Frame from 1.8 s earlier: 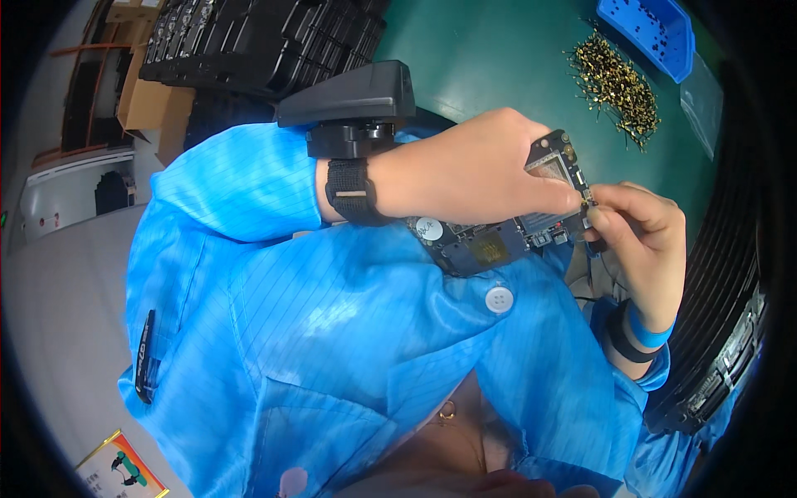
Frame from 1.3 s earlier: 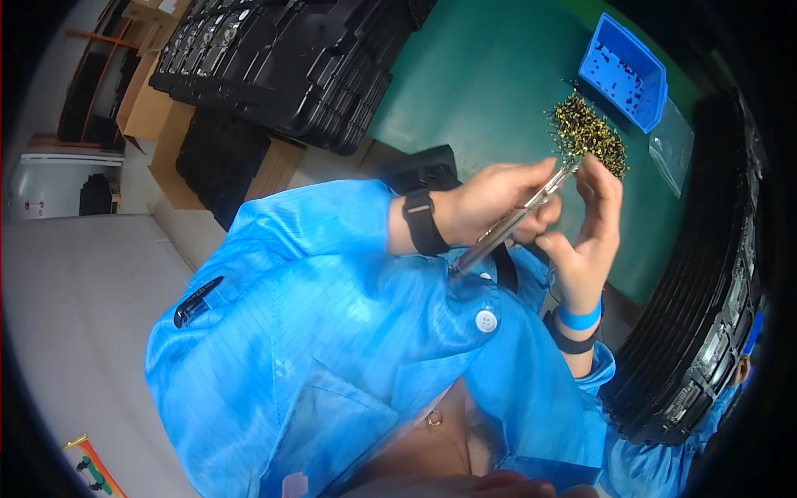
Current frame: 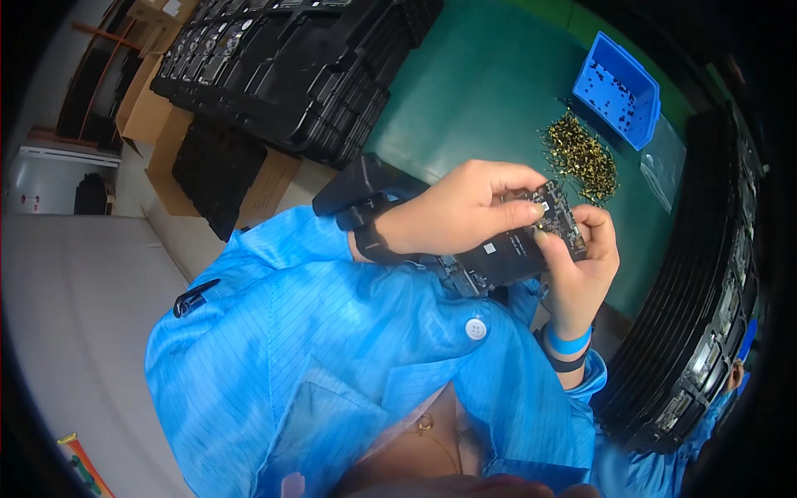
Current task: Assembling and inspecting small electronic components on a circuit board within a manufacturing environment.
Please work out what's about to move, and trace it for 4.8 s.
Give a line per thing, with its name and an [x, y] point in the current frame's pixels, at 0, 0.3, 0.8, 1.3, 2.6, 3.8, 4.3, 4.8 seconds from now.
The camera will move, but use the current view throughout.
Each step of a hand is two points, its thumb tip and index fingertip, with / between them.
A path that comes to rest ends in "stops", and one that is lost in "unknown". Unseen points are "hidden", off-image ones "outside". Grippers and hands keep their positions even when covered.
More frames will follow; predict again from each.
black circuit board with coin cell: [513, 247] [486, 226] [496, 232] [491, 249] [490, 256] stops
left hand: [535, 215]/[551, 200] [524, 187]/[550, 218] [523, 187]/[558, 218] [529, 239]/[541, 224] [537, 235]/[528, 238] [537, 248]/[537, 236] [539, 247]/[547, 232] [540, 248]/[550, 229]
right hand: [542, 238]/[568, 215] [559, 222]/[563, 183] [562, 229]/[573, 200] [539, 252]/[557, 222] [539, 255]/[554, 237] [541, 254]/[558, 239] [547, 249]/[566, 234] [550, 250]/[567, 236]

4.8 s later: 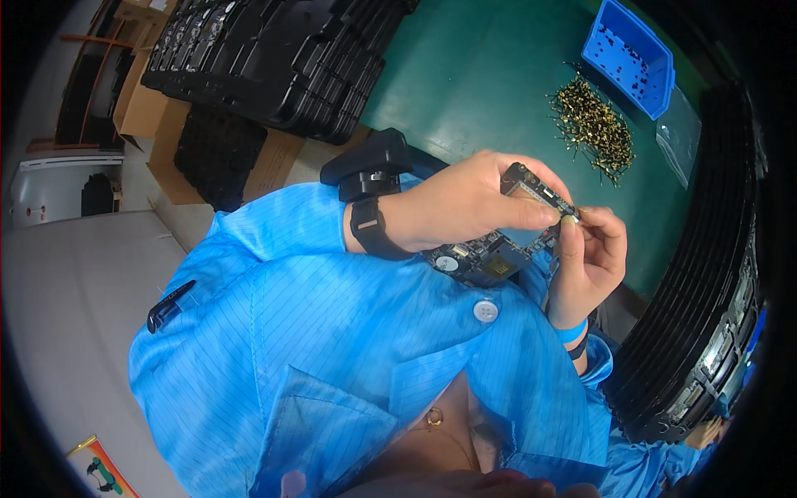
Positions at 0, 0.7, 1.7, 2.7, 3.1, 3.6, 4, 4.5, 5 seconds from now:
left hand: [551, 224]/[563, 202] [552, 224]/[562, 204] [554, 229]/[564, 209] [545, 255]/[561, 230] [546, 252]/[561, 229] [549, 233]/[557, 178] [545, 227]/[544, 200] [546, 225]/[541, 205] [545, 219]/[548, 203]
right hand: [563, 225]/[581, 210] [562, 225]/[576, 212] [560, 227]/[577, 217] [548, 240]/[566, 239] [547, 239]/[565, 238] [574, 228]/[577, 209] [555, 233]/[557, 219] [553, 230]/[557, 219] [568, 230]/[557, 217]

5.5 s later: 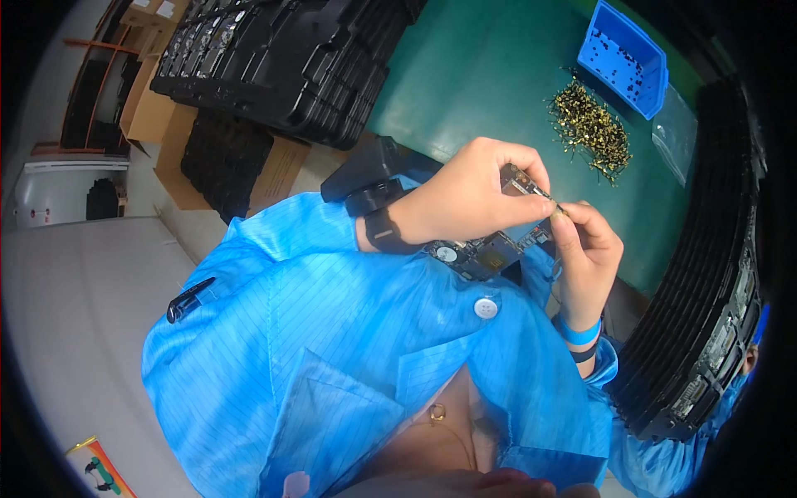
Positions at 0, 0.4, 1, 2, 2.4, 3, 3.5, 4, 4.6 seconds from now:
black circuit board with coin cell: [498, 228] [558, 7] [642, 19] stops
black circuit board with coin cell: hidden [217, 47] [217, 47] [217, 47] [217, 47] [222, 48] [518, 146] [566, 201] [549, 220]
left hand: [546, 213]/[544, 198] [566, 51]/[565, 48] [569, 15]/outside [582, 28]/outside [251, 53]/[226, 10] [233, 44]/[216, 56] [478, 148]/[478, 121] [563, 210]/[579, 141] [556, 164]/[581, 151]
right hand: [554, 217]/[551, 208] [623, 182]/[655, 145] [548, 184]/[572, 159] [551, 183]/[562, 163] [560, 176]/[569, 159] [590, 186]/[594, 168] [513, 204]/[513, 155] [552, 206]/[555, 189] [546, 219]/[549, 208]

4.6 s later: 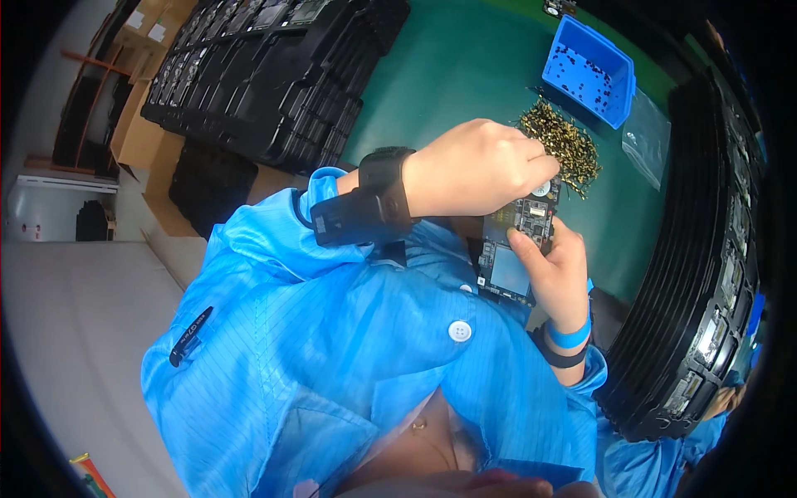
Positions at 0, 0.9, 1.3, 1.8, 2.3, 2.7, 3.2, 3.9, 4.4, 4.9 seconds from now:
black circuit board with coin cell: [518, 237] [522, 240] [549, 229] [507, 196] [525, 253] [489, 210] [480, 210] [481, 228] [473, 247] [476, 253]
short black wire with gold connector: hidden hidden hidden hidden hidden hidden hidden [557, 199] [541, 215] [555, 215]
left hand: [519, 182]/[543, 167] [586, 71]/[597, 64] [547, 145]/[556, 128] [506, 166]/[523, 149] [487, 257]/[536, 183] [516, 198]/[532, 183] [504, 181]/[512, 168] [511, 197]/[533, 186] [517, 217]/[525, 211] [520, 217]/[526, 224]
right hand: [513, 236]/[517, 225] [521, 247]/[519, 234] [546, 228]/[549, 217] [491, 241]/[531, 189] [561, 213]/[563, 183] [556, 183]/[564, 160] [584, 177]/[587, 176] [565, 203]/[569, 199] [553, 216]/[557, 209] [552, 216]/[555, 207]

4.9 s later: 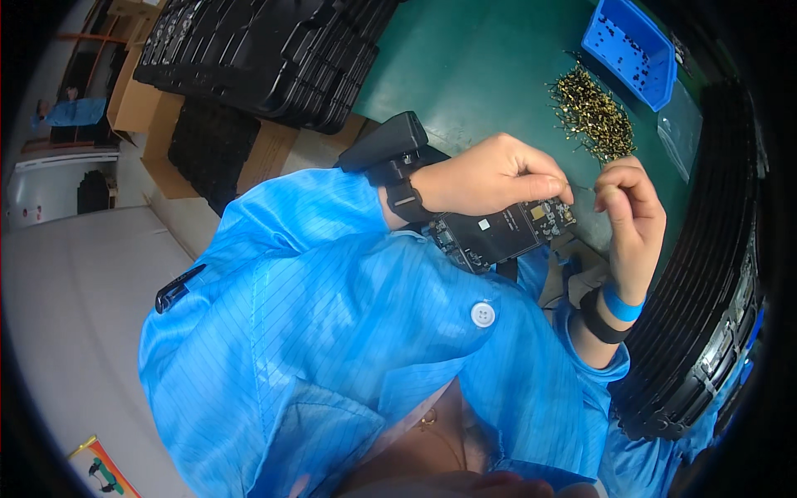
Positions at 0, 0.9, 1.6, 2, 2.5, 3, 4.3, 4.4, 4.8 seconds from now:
short black wire with gold connector: [595, 197] [566, 196] [560, 187] [560, 185] [558, 184] [559, 185] [561, 187] stops
left hand: [557, 193]/[561, 200] [543, 213]/[551, 185] [547, 211]/[532, 201] stops
right hand: [592, 197]/[596, 188] [571, 192]/[570, 195] [559, 188]/[561, 190] [556, 187]/[561, 190] [553, 188]/[562, 189] [553, 188]/[563, 190] [553, 189]/[563, 190] [555, 189]/[563, 190] [558, 201]/[557, 192]

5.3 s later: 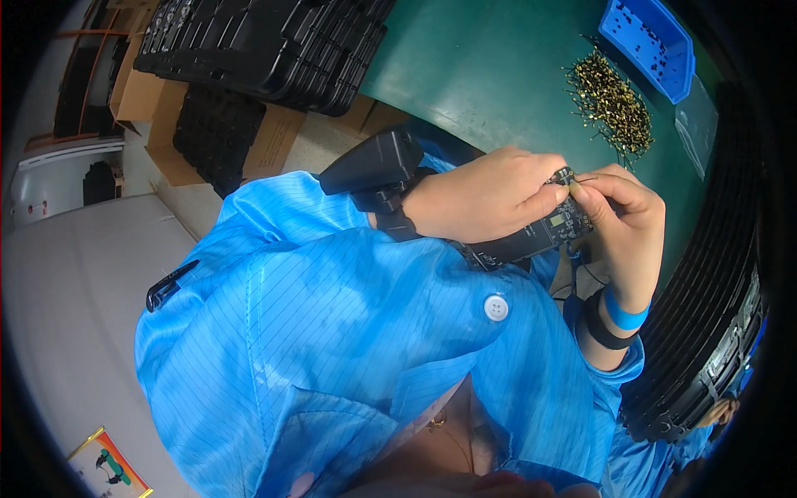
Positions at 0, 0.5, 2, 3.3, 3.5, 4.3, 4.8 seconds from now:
black circuit board with coin cell: [523, 224] [522, 227] [523, 227] [524, 220] [536, 203] [542, 197] [504, 199]
short black wire with gold connector: [582, 181] [582, 184] [583, 190] [583, 166] [586, 171] [596, 191] [602, 205]
right hand: [576, 193]/[575, 185] [575, 194]/[577, 185] [576, 197]/[582, 191] [584, 172]/[580, 174] [612, 164]/[597, 140] [605, 190]/[618, 170] [611, 206]/[600, 180]

